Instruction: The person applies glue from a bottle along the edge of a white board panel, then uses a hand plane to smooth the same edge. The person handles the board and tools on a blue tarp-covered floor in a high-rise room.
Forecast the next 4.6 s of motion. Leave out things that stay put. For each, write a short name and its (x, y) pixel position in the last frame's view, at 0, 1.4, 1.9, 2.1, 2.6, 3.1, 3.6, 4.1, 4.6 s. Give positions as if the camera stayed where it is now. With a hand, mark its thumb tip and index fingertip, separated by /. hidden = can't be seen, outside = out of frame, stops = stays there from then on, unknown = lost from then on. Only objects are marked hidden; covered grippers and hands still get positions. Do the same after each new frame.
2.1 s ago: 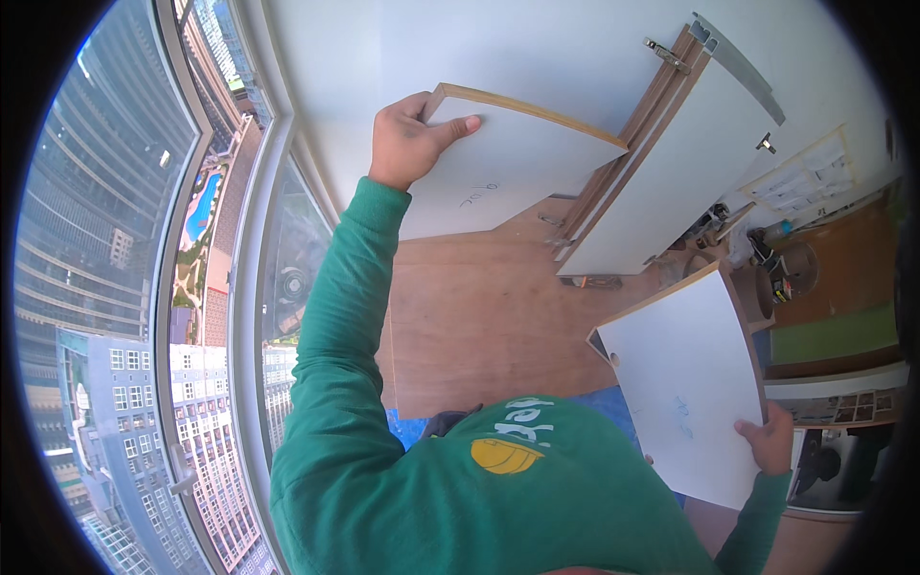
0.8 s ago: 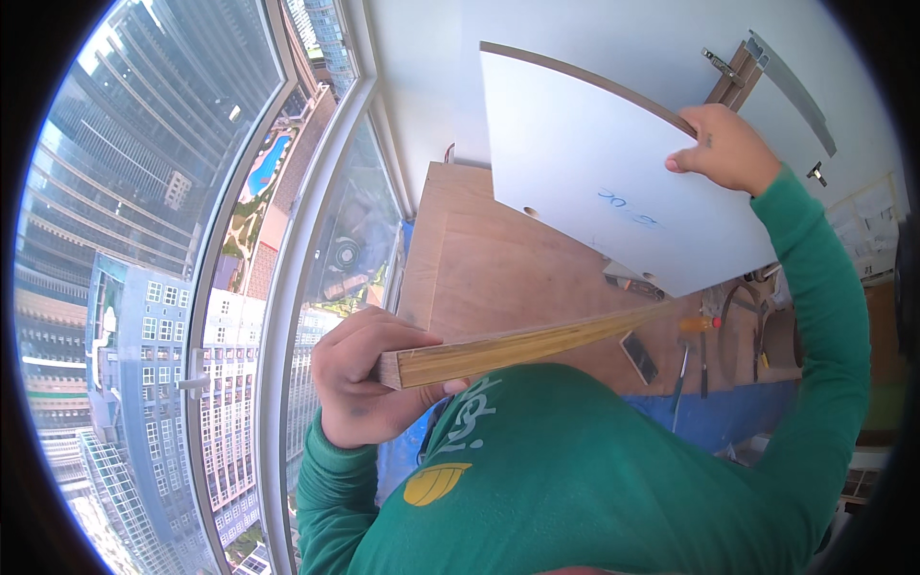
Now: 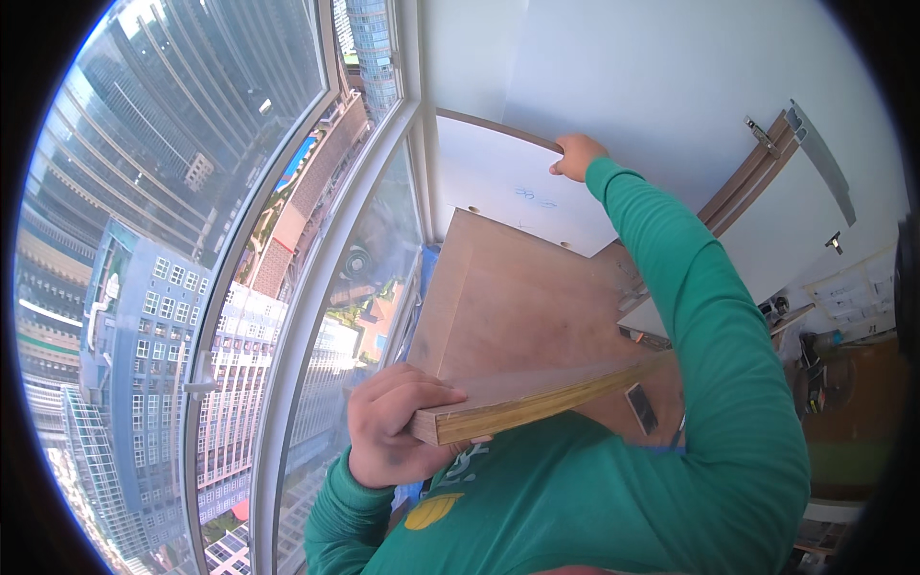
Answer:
white board panel marked 9 UC: (539, 395) (554, 373) (596, 385) (586, 391) (547, 378) (525, 364) (517, 361) (507, 356) (517, 365)
white board panel marked 5 UC: (517, 184) (545, 177) stops
left hand: (488, 436)/(456, 396) (481, 398)/(448, 355) (545, 381)/(513, 342) (535, 372)/(510, 328) (491, 331)/(462, 298) (458, 312)/(427, 275) (440, 309)/(412, 278) (422, 301)/(393, 271) (443, 314)/(412, 279)
right hand: (554, 170)/(560, 152) (875, 245)/(875, 216) (799, 566)/(790, 564) (784, 541)/(777, 536) (779, 527)/(776, 518) (775, 518)/(774, 508) (774, 516)/(775, 504) (773, 519)/(776, 506) (771, 525)/(775, 512)

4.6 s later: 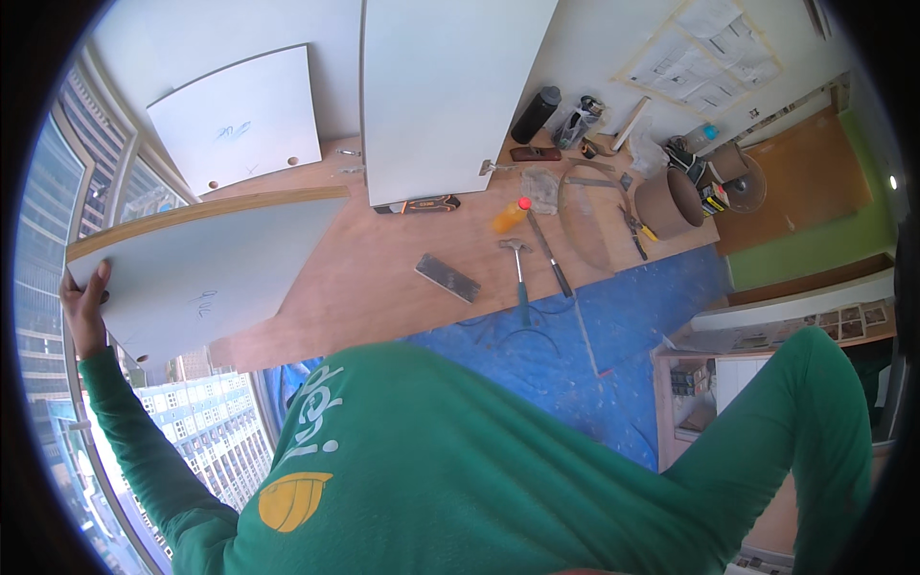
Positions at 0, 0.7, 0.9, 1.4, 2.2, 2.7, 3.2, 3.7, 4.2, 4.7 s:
white board panel marked 9 UC: (204, 282) (215, 274) (223, 269) (236, 258) (270, 259) (293, 268) (313, 269) (342, 246) (328, 231) (284, 292)
left hand: (101, 265)/(96, 256) (110, 252)/(104, 240) (94, 251)/(104, 236) (112, 210)/(118, 210) (205, 195)/(181, 192) (437, 263)/(388, 229) (418, 242)/(384, 205) (318, 328)/(347, 322) (271, 300)/(295, 295) (217, 309)/(212, 308)

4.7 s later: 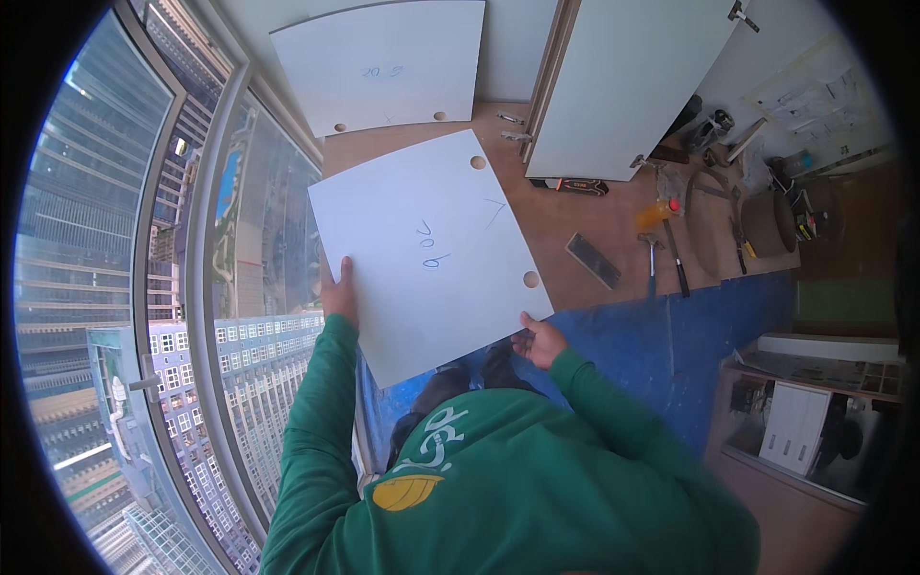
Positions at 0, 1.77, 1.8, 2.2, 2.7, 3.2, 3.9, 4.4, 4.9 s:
left hand: (345, 261)/(332, 259) (348, 383)/(341, 382) (348, 383)/(342, 382) (367, 331)/(368, 324) (391, 350)/(373, 326) (391, 360)/(373, 337) (372, 356)/(349, 346) (392, 405)/(387, 410) (420, 411)/(414, 408)
right hand: (522, 312)/(518, 319) (506, 331)/(506, 343) (512, 339)/(515, 348) (580, 399)/(583, 407) (576, 403)/(580, 407) (578, 376)/(581, 382) (594, 371)/(597, 377) (626, 338)/(628, 351) (623, 333)/(626, 336)

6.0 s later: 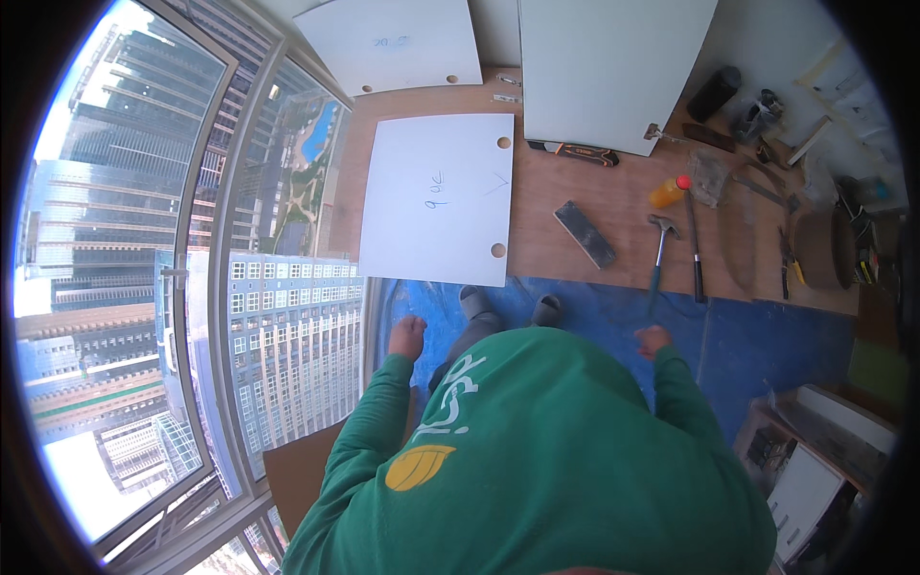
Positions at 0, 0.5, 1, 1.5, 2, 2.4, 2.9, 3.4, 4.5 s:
wooden hand plane: (709, 137) (709, 137) (709, 137) (713, 140) (746, 139) (605, 118) (365, 192) (279, 193) (470, 157)
left hand: (421, 318)/(421, 325) (473, 176)/(458, 164) (474, 173)/(450, 161) (476, 174)/(452, 161) (477, 172)/(451, 160) (479, 166)/(452, 155) (324, 202)/(358, 189) (329, 245)/(316, 195) (504, 262)/(472, 170)
right hand: (636, 329)/(641, 335) (684, 257)/(683, 274) (706, 139)/(715, 147) (720, 132)/(731, 141) (785, 162)/(778, 155) (662, 123)/(656, 130) (427, 165)/(418, 171) (347, 159)/(331, 181) (641, 143)/(458, 116)

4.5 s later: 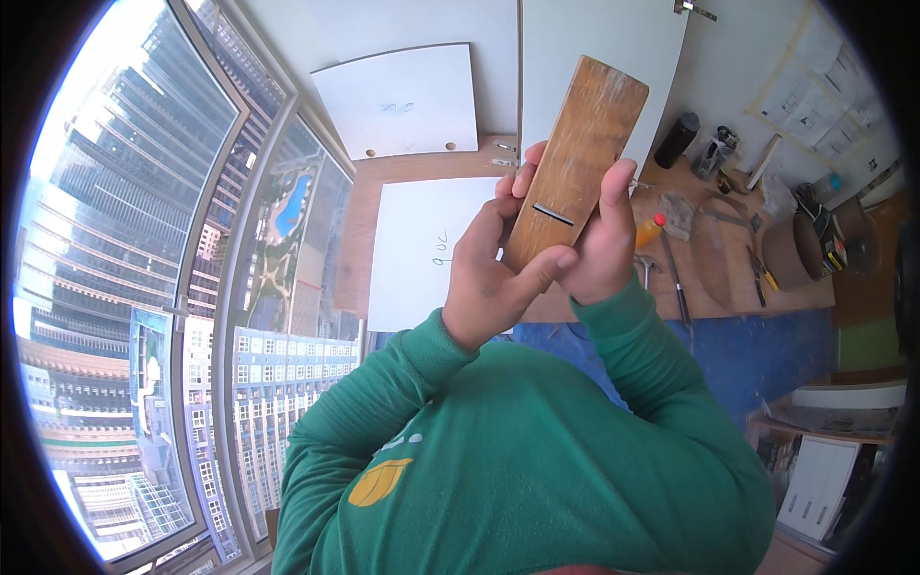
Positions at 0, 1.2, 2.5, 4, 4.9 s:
wooden hand plane: (578, 165) (502, 232) (434, 226) (379, 176) (383, 177)
left hand: (566, 254)/(529, 199) (512, 55)/(481, 17) (458, 289)/(413, 245) (389, 192)/(380, 192) (392, 196)/(383, 198)
right hand: (651, 163)/(535, 154) (561, 191)/(482, 223) (427, 223)/(436, 232) (454, 221)/(467, 198) unknown

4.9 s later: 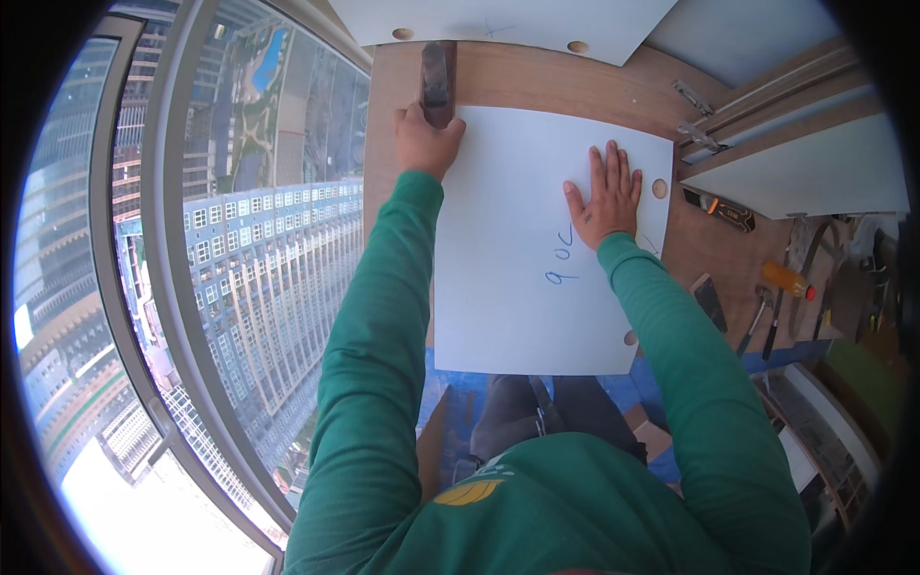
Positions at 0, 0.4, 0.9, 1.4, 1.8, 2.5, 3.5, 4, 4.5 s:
wooden hand plane: (437, 86) (438, 88) (437, 77) (436, 89) (435, 103) (431, 143) (435, 92) (438, 103) (441, 115)
left hand: (454, 122)/(432, 119) (454, 125)/(430, 117) (456, 105)/(431, 107) (459, 115)/(427, 116) (457, 117)/(417, 118) (460, 174)/(418, 180) (457, 104)/(418, 105) (457, 112)/(420, 112) (463, 130)/(425, 129)

